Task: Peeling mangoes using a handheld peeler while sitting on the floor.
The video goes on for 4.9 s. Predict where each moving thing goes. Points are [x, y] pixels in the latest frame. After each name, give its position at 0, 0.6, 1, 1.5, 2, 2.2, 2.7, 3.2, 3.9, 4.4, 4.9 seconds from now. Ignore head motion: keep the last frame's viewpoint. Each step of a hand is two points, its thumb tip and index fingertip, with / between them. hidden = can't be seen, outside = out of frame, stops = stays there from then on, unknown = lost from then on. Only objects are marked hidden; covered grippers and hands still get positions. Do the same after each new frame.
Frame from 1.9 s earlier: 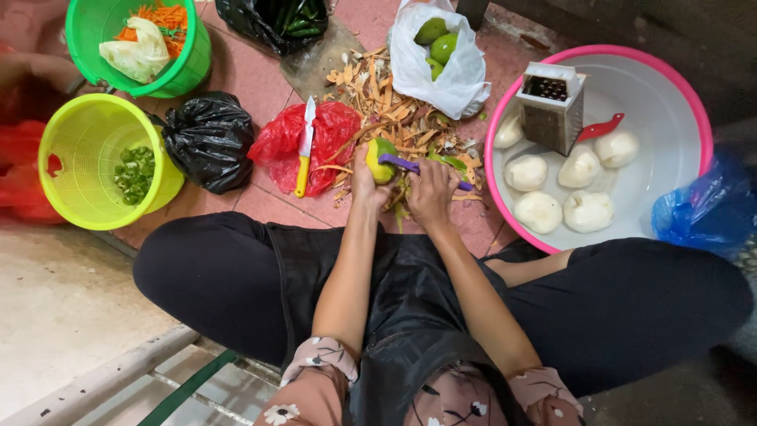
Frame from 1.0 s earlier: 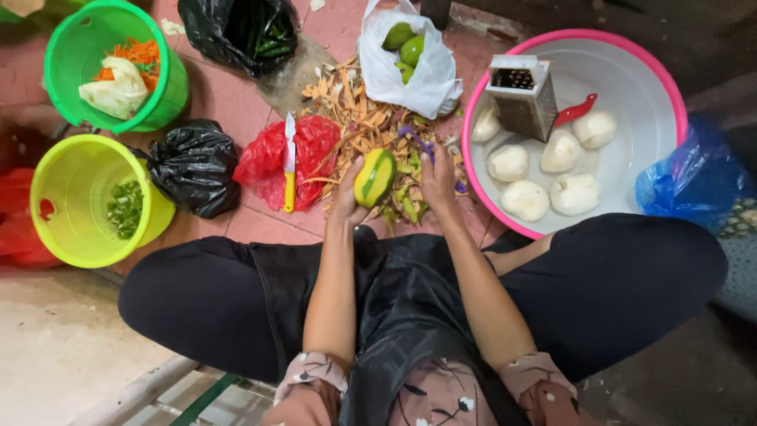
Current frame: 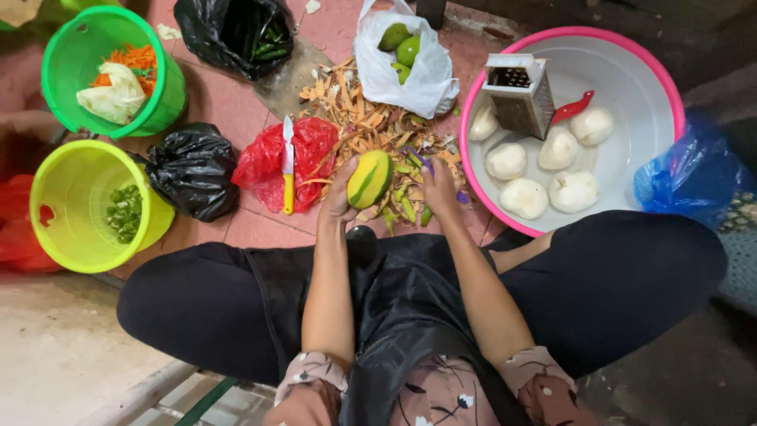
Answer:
purple peeler: [428, 169] [393, 180] [402, 171] [410, 155] [394, 177] [428, 161] [432, 154] [426, 161] [401, 171] [407, 158] [392, 178]
partly peeled yellow mango: [369, 179] [362, 164] [370, 169] [378, 176] [363, 167] [370, 170] [377, 175] [363, 162] [367, 168] [378, 176] [361, 167]
left hand: [353, 161]/[370, 160] [336, 151]/[360, 149] [349, 154]/[365, 154] [362, 155]/[379, 158] [343, 153]/[359, 152] [350, 154]/[367, 154] [356, 153]/[379, 155] [339, 143]/[357, 140] [348, 150]/[364, 155] [366, 156]/[380, 161] [340, 151]/[361, 154]
right hand: [425, 169]/[426, 163] [378, 185]/[381, 172] [390, 174]/[394, 163] [409, 156]/[408, 151] [377, 180]/[382, 167] [419, 157]/[422, 149] [428, 155]/[433, 148] [421, 162]/[427, 156] [393, 171]/[397, 162] [401, 158]/[402, 154] [375, 179]/[381, 172]

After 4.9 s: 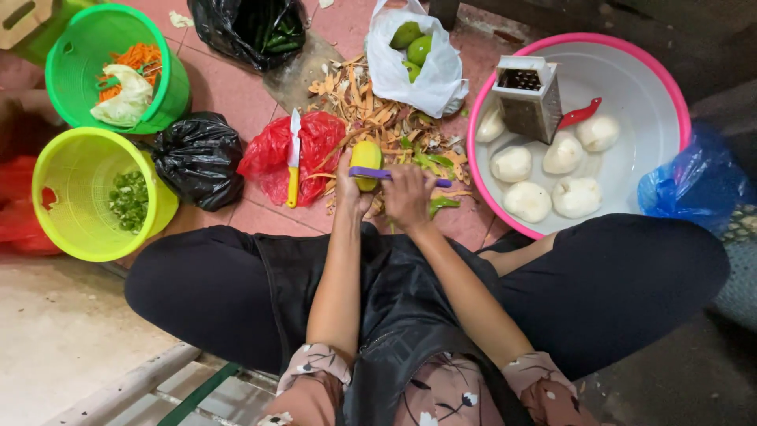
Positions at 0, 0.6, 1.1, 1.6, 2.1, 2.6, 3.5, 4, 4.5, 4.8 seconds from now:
purple peeler: [396, 176] [416, 159] [415, 164] [424, 148] [403, 167] [402, 171] [417, 157] [418, 158] [430, 161] [396, 176]
partly peeled yellow mango: [365, 164] [376, 173] [361, 162] [386, 173] [366, 158] [370, 164] [383, 171] [381, 176] [369, 167] [365, 165]
left hand: [345, 147]/[366, 151] [361, 152]/[379, 160] [340, 144]/[355, 147] [367, 154]/[371, 162] [341, 139]/[363, 140] [350, 145]/[365, 153] [370, 152]/[374, 157] [368, 165]/[371, 169] [344, 144]/[370, 142] [342, 149]/[363, 155]
right hand: [379, 177]/[386, 170] [411, 161]/[416, 152] [405, 163]/[412, 158] [413, 145]/[419, 137] [393, 169]/[400, 160] [392, 173]/[397, 163] [413, 159]/[414, 155] [415, 155]/[411, 156] [425, 162]/[430, 157] [379, 179]/[386, 167]

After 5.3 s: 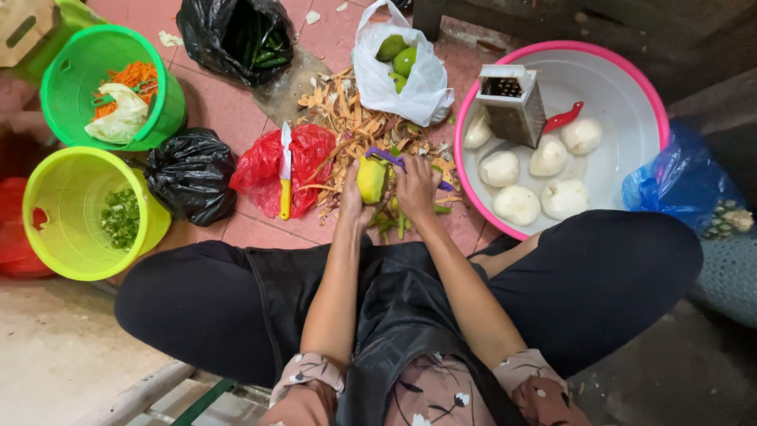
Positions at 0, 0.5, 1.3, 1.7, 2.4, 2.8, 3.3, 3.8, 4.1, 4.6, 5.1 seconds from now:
purple peeler: [403, 164] [411, 158] [400, 170] [385, 184] [408, 157] [403, 149] [402, 161] [409, 155] [424, 150] [388, 179] [399, 169]
partly peeled yellow mango: [371, 179] [381, 183] [357, 169] [356, 168] [366, 168] [360, 163] [369, 170] [378, 178] [355, 166] [355, 165] [368, 169]
left hand: [355, 158]/[373, 166] [366, 164]/[377, 166] [327, 153]/[352, 154] [332, 154]/[356, 157] [346, 149]/[366, 156] [332, 146]/[355, 140] [351, 155]/[362, 154] [371, 165]/[371, 163] [327, 151]/[352, 142] [329, 150]/[353, 147] [347, 152]/[367, 151]
right hand: [394, 166]/[399, 157] [402, 156]/[405, 150] [393, 170]/[396, 164] [370, 188]/[375, 175] [404, 157]/[403, 155] [400, 159]/[395, 159] [387, 166]/[394, 155] [397, 157]/[403, 150] [421, 154]/[425, 152] [370, 183]/[376, 171] [387, 174]/[390, 162]

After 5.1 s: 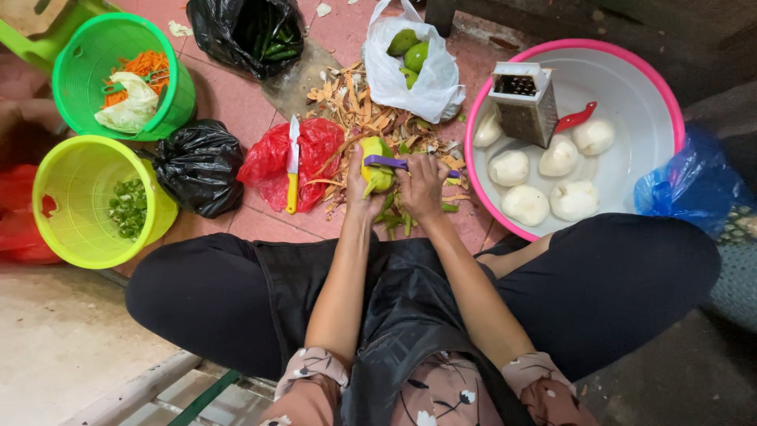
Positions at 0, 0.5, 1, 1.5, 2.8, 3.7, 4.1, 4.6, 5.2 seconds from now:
purple peeler: [407, 166] [420, 156] [425, 161] [396, 173] [394, 175] [413, 157] [420, 151] [430, 158] [404, 164]
partly peeled yellow mango: [375, 164] [380, 172] [362, 163] [364, 167] [358, 156] [378, 167] [382, 168] [363, 166] [367, 166]
left hand: [355, 147]/[374, 147] [363, 147]/[385, 151] [333, 145]/[365, 149] [341, 148]/[365, 148] [335, 146]/[355, 144] [363, 152]/[365, 158] [370, 155]/[373, 159] [333, 143]/[366, 145] [347, 148]/[370, 150]
right hand: [394, 170]/[398, 158] [412, 158]/[415, 154] [421, 160]/[422, 162] [381, 174]/[384, 163] [380, 176]/[383, 163] [406, 159]/[408, 150] [412, 156]/[413, 150] [427, 163]/[429, 157] [390, 167]/[394, 157]

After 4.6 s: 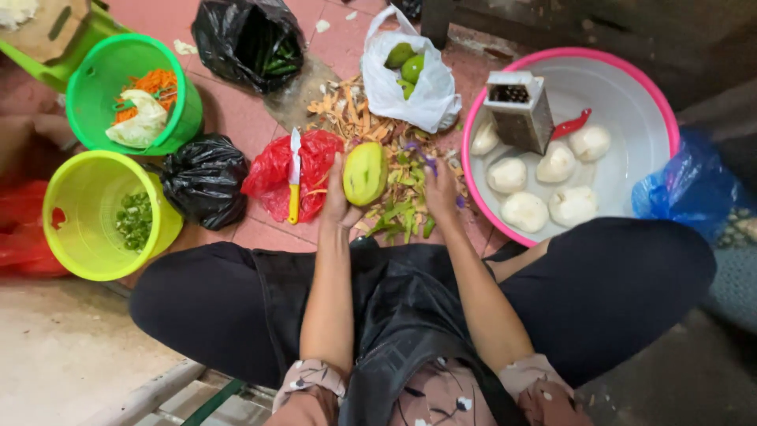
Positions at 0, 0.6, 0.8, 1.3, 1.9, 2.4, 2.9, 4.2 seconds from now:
purple peeler: [431, 166] [404, 172] [408, 166] [409, 167] [438, 155] [417, 163] [429, 152] hidden
partly peeled yellow mango: [364, 173] [368, 173] [371, 171] [380, 173] [383, 176] [372, 173] [375, 181] [462, 164]
left hand: [335, 150]/[367, 153] [349, 156]/[371, 158] [350, 153]/[372, 158] [358, 158]/[368, 154] [365, 168]/[373, 149] [348, 158]/[373, 158] [350, 169]/[371, 156] [481, 172]/[462, 138]
right hand: [427, 170]/[429, 164] [391, 174]/[395, 164] [397, 170]/[400, 159] [400, 168]/[404, 162] [433, 159]/[436, 153] [405, 165]/[409, 159] [426, 154]/[421, 152] [429, 212]/[435, 216]

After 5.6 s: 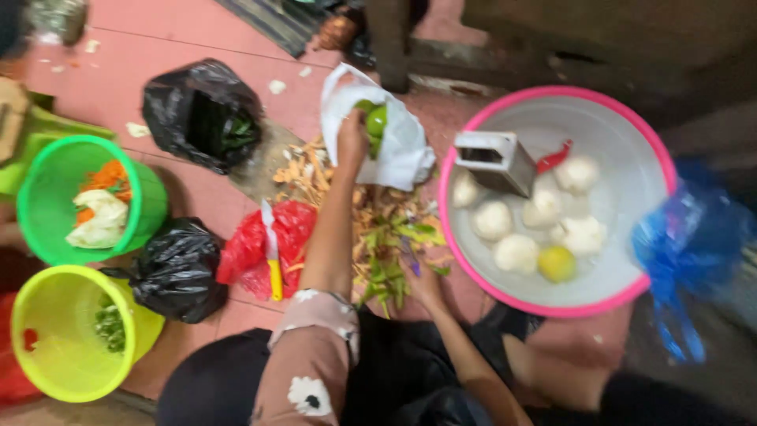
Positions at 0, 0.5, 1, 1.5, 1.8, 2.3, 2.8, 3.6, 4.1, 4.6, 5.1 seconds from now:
purple peeler: [412, 258] [404, 258] [411, 250] [435, 200] [418, 265] [379, 304] [400, 287] [375, 283] [418, 253] [373, 286] [378, 269]
green mango: [370, 144] [362, 149] [347, 139] [353, 238] [380, 299] [355, 298] [360, 294] [338, 268] [331, 279] [333, 279] [351, 288]
left hand: [361, 118]/[367, 117] [366, 146]/[366, 142] [360, 157]/[336, 136] [325, 221]/[353, 204] [412, 301]/[371, 249] [325, 254]/[353, 240] [347, 244]/[362, 239] [311, 248]/[331, 246] [308, 255]/[324, 254] [307, 255]/[319, 256] [335, 258]/[346, 262]
right hand: [400, 257]/[404, 262] [397, 264]/[398, 270] [401, 259]/[408, 261] [414, 220]/[423, 199] [394, 269]/[398, 261] [351, 322]/[363, 286] [370, 299]/[376, 286] [364, 290]/[371, 276] [410, 257]/[417, 248] [361, 292]/[363, 278] [369, 275]/[372, 258]

